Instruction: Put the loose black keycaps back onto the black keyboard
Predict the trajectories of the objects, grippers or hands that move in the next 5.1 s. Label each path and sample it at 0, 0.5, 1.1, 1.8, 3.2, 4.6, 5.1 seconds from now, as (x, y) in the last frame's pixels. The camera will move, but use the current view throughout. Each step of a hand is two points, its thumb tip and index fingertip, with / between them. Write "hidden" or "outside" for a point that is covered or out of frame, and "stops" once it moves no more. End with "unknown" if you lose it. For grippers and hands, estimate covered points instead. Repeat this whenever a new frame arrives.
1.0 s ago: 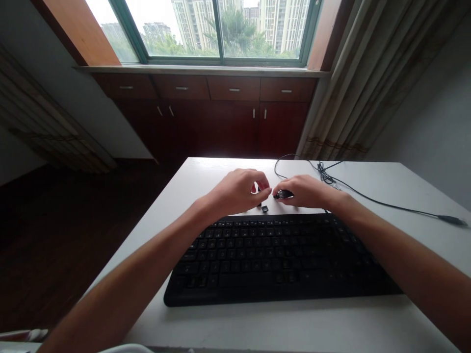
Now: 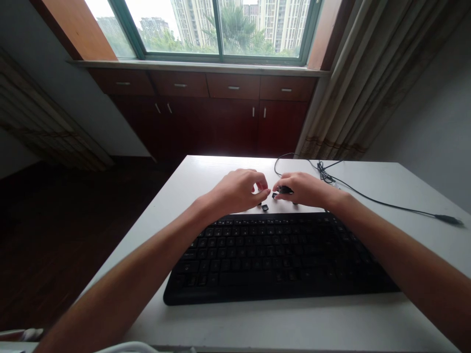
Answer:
black keycap puller: (285, 190) (281, 191) (330, 196) (365, 216) (354, 223) (349, 224) (352, 227)
black keycap: (274, 195) (275, 194) (301, 202) (331, 216) (323, 221) stops
left hand: (270, 192)/(265, 194) (271, 194)/(266, 195) (310, 208)/(309, 202) (330, 224)/(334, 215) (324, 225)/(327, 220) (329, 234)/(328, 227) (329, 229)/(325, 228)
right hand: (277, 197)/(274, 193) (276, 199)/(273, 197) (309, 210)/(301, 203) (346, 224)/(336, 214) (339, 227)/(327, 220) stops

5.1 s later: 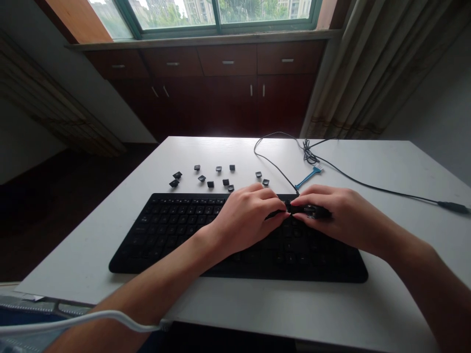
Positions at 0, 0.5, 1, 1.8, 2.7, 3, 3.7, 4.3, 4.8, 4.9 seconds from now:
black keycap puller: (316, 212) (322, 206) (318, 211) (319, 212) (382, 178) (376, 177) (343, 172) (342, 176) (300, 183) (318, 180)
left hand: (288, 214)/(286, 212) (286, 214)/(285, 210) (282, 212)/(287, 210) (282, 212)/(290, 209) (278, 208)/(288, 203) (276, 205)/(281, 201) (279, 209)/(284, 207) (281, 214)/(289, 218) (260, 191)/(272, 187) (262, 192)/(273, 189)
right hand: (301, 215)/(291, 205) (302, 213)/(294, 209) (303, 214)/(290, 210) (301, 217)/(289, 207) (337, 162)/(364, 201) (314, 159)/(337, 204) (298, 156)/(325, 196) (301, 163)/(319, 198) (266, 173)/(287, 204) (273, 171)/(292, 204)

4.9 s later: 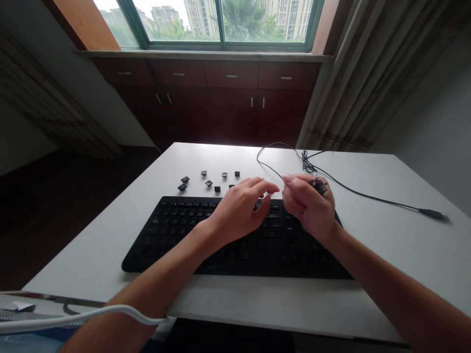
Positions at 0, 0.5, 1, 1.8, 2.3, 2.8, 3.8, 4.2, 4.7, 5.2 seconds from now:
black keycap puller: (318, 186) (353, 181) (306, 208) (296, 217) (310, 199) (316, 192) (302, 215) (310, 205) (316, 199) (297, 220)
black keycap: (231, 186) (231, 186) (231, 186) (231, 186) (231, 186) (232, 185) (276, 207) (282, 198) (293, 201) hidden
left hand: (267, 196)/(276, 194) (235, 180)/(239, 176) (190, 177)/(196, 170) (195, 182)/(204, 176) (204, 183)/(211, 178) (232, 187)/(232, 186) (272, 213)/(274, 207) (266, 219)/(274, 205) (267, 225)/(274, 217) (269, 223)/(278, 205)
right hand: (280, 178)/(296, 207) (319, 164)/(338, 197) (285, 205)/(303, 215) (278, 216)/(293, 222) (288, 195)/(298, 201) (297, 184)/(307, 193) (282, 217)/(272, 206) (288, 207)/(284, 197) (297, 205)/(295, 200) (275, 221)/(275, 218)

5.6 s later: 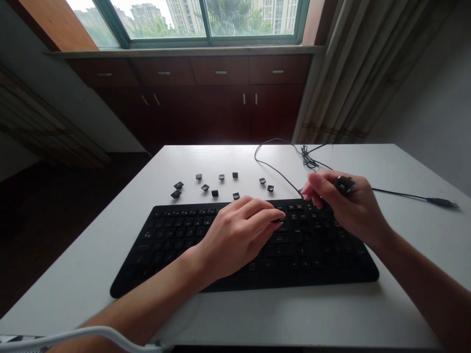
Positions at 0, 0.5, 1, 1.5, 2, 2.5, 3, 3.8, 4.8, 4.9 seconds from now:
black keycap puller: (340, 187) (317, 198) (345, 182) (338, 170) (333, 182) (325, 172) (311, 181) (303, 174) (319, 170) (317, 171)
left hand: (276, 226)/(285, 216) (278, 229)/(285, 223) (279, 231)/(286, 225) (280, 231)/(287, 226) (282, 232)/(288, 225) (290, 243)/(294, 233) stops
right hand: (309, 180)/(306, 198) (311, 176)/(306, 202) (349, 149)/(339, 185) (332, 156)/(318, 155) (317, 170)/(317, 206) (306, 161)/(318, 194) (284, 183)/(297, 202) (283, 173)/(298, 193) (296, 164)/(313, 193) (295, 165)/(314, 193)

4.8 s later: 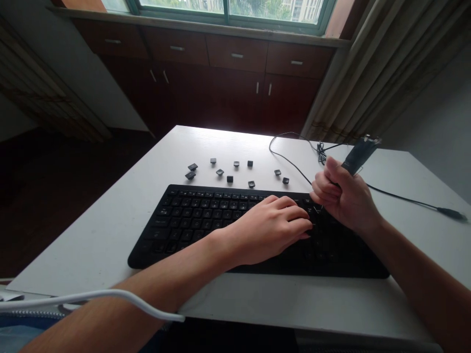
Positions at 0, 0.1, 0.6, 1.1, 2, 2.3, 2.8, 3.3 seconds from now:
black keycap puller: (351, 165) (347, 166) (340, 166) (357, 177) (398, 173) (341, 205) (328, 219) (343, 202)
left hand: (309, 237)/(310, 228) (309, 237)/(310, 228) (310, 237)/(310, 228) (313, 239)/(308, 234) (306, 226)/(307, 219) (301, 221)/(302, 213) (308, 234)/(305, 226) (314, 242)/(310, 229)
right hand: (328, 156)/(338, 188) (324, 157)/(338, 187) (309, 164)/(332, 192) (326, 170)/(337, 200) (353, 156)/(362, 192) (315, 204)/(320, 207) (324, 218)/(306, 217) (383, 162)/(378, 206)

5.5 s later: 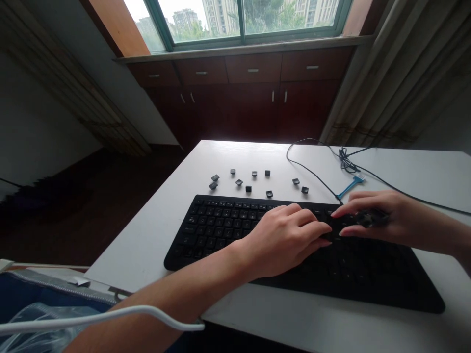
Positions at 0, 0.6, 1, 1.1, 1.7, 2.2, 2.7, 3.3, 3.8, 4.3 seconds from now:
black keycap puller: (372, 218) (368, 217) (358, 217) (357, 217) (368, 210) (379, 210) (383, 230) (380, 230) (378, 228) (383, 234)
left hand: (332, 243)/(330, 231) (331, 245)/(327, 233) (330, 248)/(329, 229) (327, 244)/(329, 230) (317, 236)/(331, 233) (334, 254)/(328, 236) (322, 234)/(335, 224) (325, 238)/(327, 229) (320, 233)/(332, 226) (324, 237)/(330, 229)
right hand: (348, 238)/(334, 220) (347, 231)/(337, 223) (340, 232)/(332, 223) (339, 231)/(333, 223) (348, 227)/(339, 211) (354, 226)/(345, 213) (359, 239)/(341, 222) (359, 245)/(350, 230) (355, 243)/(349, 230) (364, 239)/(354, 235)

